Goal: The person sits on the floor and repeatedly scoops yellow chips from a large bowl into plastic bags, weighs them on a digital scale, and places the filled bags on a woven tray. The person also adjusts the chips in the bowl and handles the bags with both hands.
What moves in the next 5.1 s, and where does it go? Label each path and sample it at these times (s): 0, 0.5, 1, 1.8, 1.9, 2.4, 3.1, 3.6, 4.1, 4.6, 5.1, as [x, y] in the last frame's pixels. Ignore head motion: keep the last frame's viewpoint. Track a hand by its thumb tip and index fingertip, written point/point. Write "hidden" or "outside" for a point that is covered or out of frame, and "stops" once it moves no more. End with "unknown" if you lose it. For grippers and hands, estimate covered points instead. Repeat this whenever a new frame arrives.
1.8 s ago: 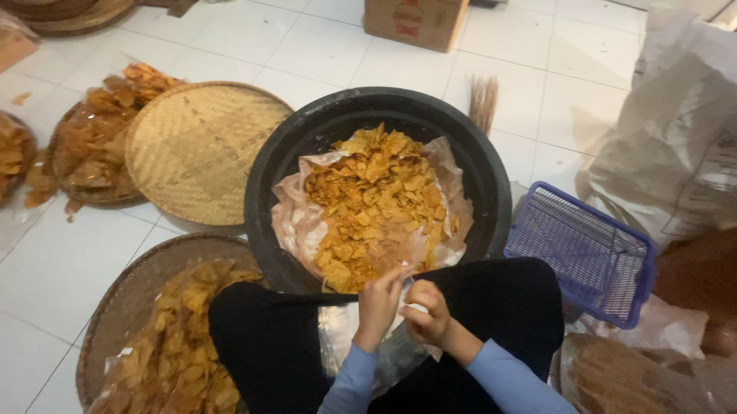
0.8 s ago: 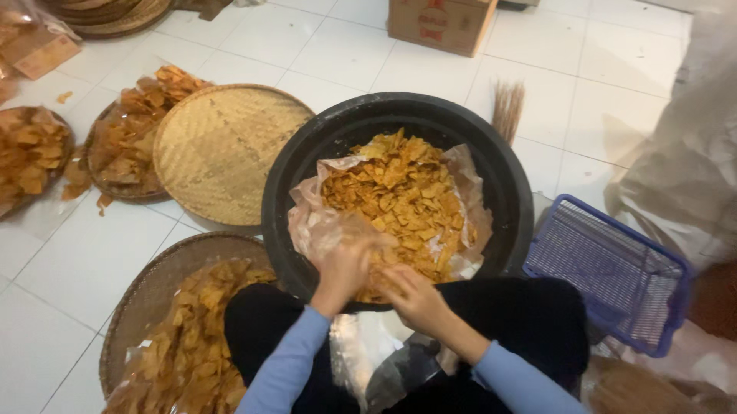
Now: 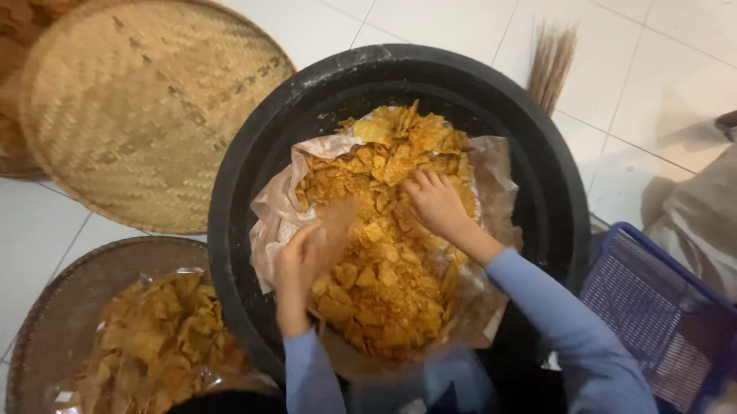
clear plastic bag for chips: [332, 230] [312, 225] [308, 232] [291, 225] [292, 225] [295, 222] [294, 220] [294, 220] [295, 222] stops
left hand: [312, 242]/[316, 224] [291, 247]/[300, 232] [291, 245]/[298, 235] [270, 248]/[272, 228] [270, 246]/[273, 228] [271, 249]/[274, 229] [271, 247]/[273, 226] [269, 245]/[272, 226] [268, 248]/[269, 229] stops
right hand: [413, 207]/[405, 181] [356, 128]/[353, 115] [388, 148]/[396, 135] [433, 143]/[441, 132] [431, 151]/[438, 138] [449, 120]/[452, 113] [412, 193]/[407, 172] [395, 158]/[400, 143] [339, 118]/[332, 116] [355, 161]/[354, 154] [298, 170]/[297, 157]

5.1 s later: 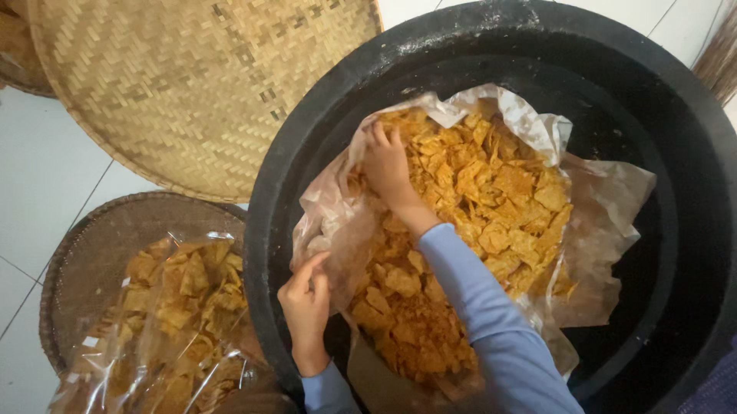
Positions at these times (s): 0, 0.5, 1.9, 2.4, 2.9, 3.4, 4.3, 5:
clear plastic bag for chips: [349, 245] [343, 251] [352, 263] [368, 305] [416, 374] [446, 339] [448, 337] [446, 330]
left hand: [317, 269]/[323, 252] [312, 272]/[318, 253] [314, 279]/[323, 263] [333, 285]/[341, 270] [407, 353]/[412, 336] [419, 335]/[418, 322] [425, 334]/[433, 321] [408, 319]/[417, 306]
right hand: [366, 163]/[368, 146] [370, 179]/[377, 165] [425, 166]/[446, 136] [375, 315]/[383, 269] [420, 349]/[436, 320] [474, 330]/[509, 300] [476, 337]/[499, 302] [496, 311]/[494, 301]

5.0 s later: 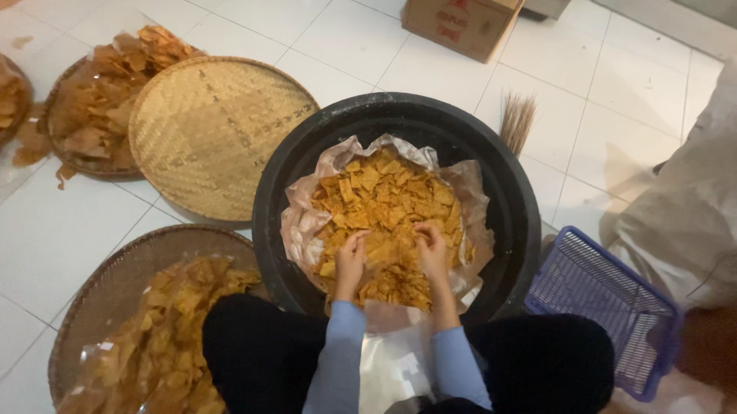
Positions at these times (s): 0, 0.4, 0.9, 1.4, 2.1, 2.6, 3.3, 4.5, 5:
clear plastic bag for chips: [389, 253] [369, 252] [371, 259] [380, 264] [375, 261] [375, 262] [384, 261] [375, 256] [383, 258]
left hand: [362, 242]/[368, 237] [358, 242]/[366, 241] [361, 242]/[367, 242] [369, 260]/[353, 228] [364, 260]/[360, 247] [362, 253]/[356, 249] [375, 255]/[367, 251] [370, 257]/[361, 256] [375, 259]/[366, 257]
right hand: [418, 238]/[415, 230] [367, 254]/[383, 235] [345, 297]/[351, 288] [397, 261]/[393, 246] [392, 255]/[383, 237] [410, 255]/[424, 240] [392, 300]/[394, 271] [393, 249]/[390, 239] [401, 248]/[409, 248]

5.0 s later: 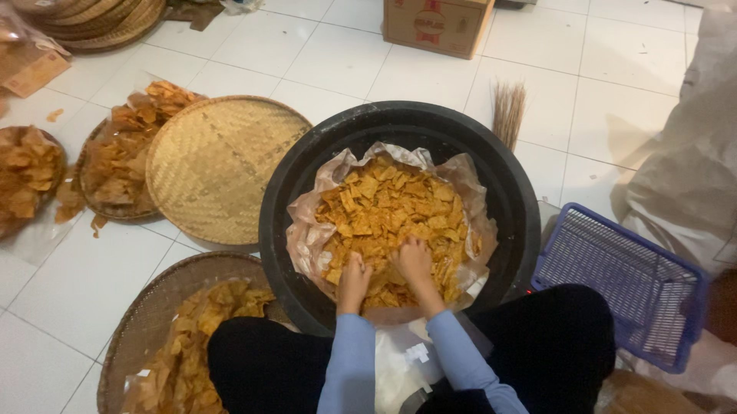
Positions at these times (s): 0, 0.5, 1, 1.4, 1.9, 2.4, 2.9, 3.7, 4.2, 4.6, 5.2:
clear plastic bag for chips: [381, 265] [422, 242] [671, 243] [605, 298] [596, 299] stops
stack of empty clear plastic bags: [405, 362] [421, 359] [441, 375] [435, 362] [428, 363] [424, 379] [440, 378] [412, 389] [325, 380] [395, 397] [436, 396]
small handful of yellow chips: hidden hidden hidden hidden hidden hidden hidden hidden hidden [430, 281] [642, 360]
left hand: [369, 265]/[360, 265] [412, 318]/[403, 324] [425, 360]/[412, 339] [408, 346]/[399, 323] [413, 333]/[399, 314] [424, 359]/[409, 338] [433, 375]/[428, 366] [371, 399]/[379, 400] [389, 405]/[395, 399] [413, 409]/[419, 400] [425, 389]/[429, 373]
right hand: [394, 252]/[404, 251] [447, 226]/[435, 226] outside/[724, 264] [648, 328]/[630, 326] [644, 335]/[653, 342] [560, 253]/[563, 229] [431, 274]/[426, 264] [391, 305]/[388, 301] [394, 298]/[397, 296] [428, 290]/[428, 275] [656, 370]/[663, 364]

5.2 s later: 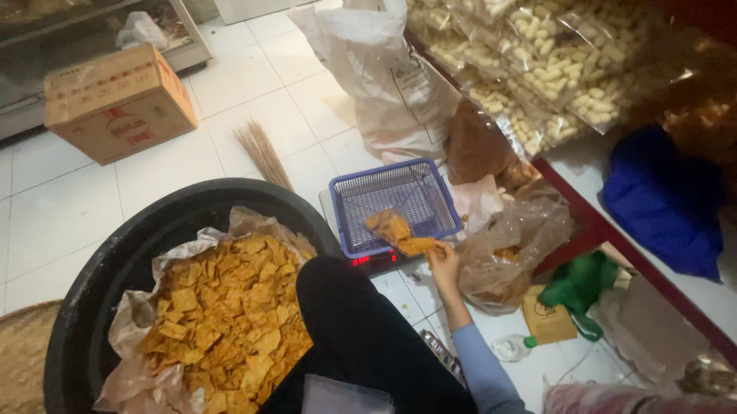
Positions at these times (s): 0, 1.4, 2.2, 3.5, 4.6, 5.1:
clear plastic bag for chips: [391, 229] [391, 229] [382, 227] [293, 201] [222, 366] outside
stack of empty clear plastic bags: [346, 398] [351, 407] [350, 399] outside outside outside
small handful of yellow chips: [419, 245] [403, 253] hidden hidden hidden hidden
left hand: [325, 406]/[323, 389] outside/[327, 392] outside/[325, 390] [300, 382]/[289, 371] [236, 396]/[226, 399] outside
right hand: [428, 244]/[429, 237] [413, 260]/[418, 254] [402, 245]/[407, 241] [312, 186]/[300, 178] [227, 362]/[225, 356] outside

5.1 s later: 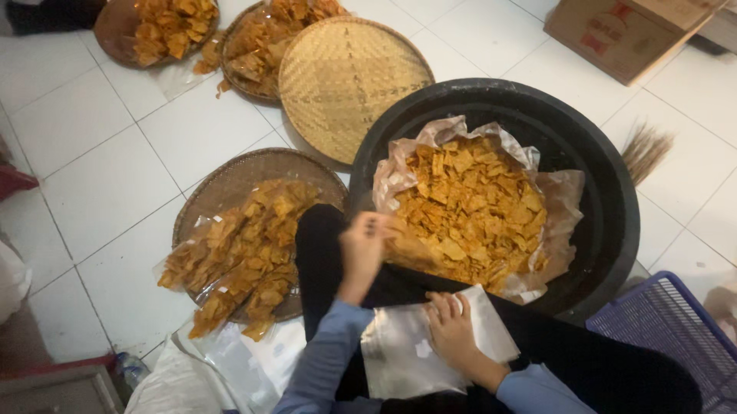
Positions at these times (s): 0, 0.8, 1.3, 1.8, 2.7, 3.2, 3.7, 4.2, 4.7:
clear plastic bag for chips: [409, 250] [214, 199] [239, 199] [254, 188] stops
stack of empty clear plastic bags: [432, 343] [435, 341] [433, 338] [425, 340] [437, 337] [447, 326] stops
single empty clear plastic bag: hidden hidden hidden hidden [462, 317] [482, 257] [490, 310] [483, 312] [483, 311]
left hand: [382, 217]/[381, 218] [201, 199]/[202, 202] [249, 206]/[238, 199] [457, 302]/[461, 293] [480, 282]/[476, 278] [490, 293]/[479, 297] [489, 307]/[501, 322] [487, 314]/[496, 325] [488, 314]/[500, 326]
right hand: [430, 325]/[427, 305] [427, 329]/[420, 314] [425, 323]/[418, 306] [419, 342]/[417, 328] [611, 296]/[616, 298] [568, 288]/[579, 284] [521, 288]/[529, 282] [505, 290]/[511, 282] [503, 286]/[506, 279]

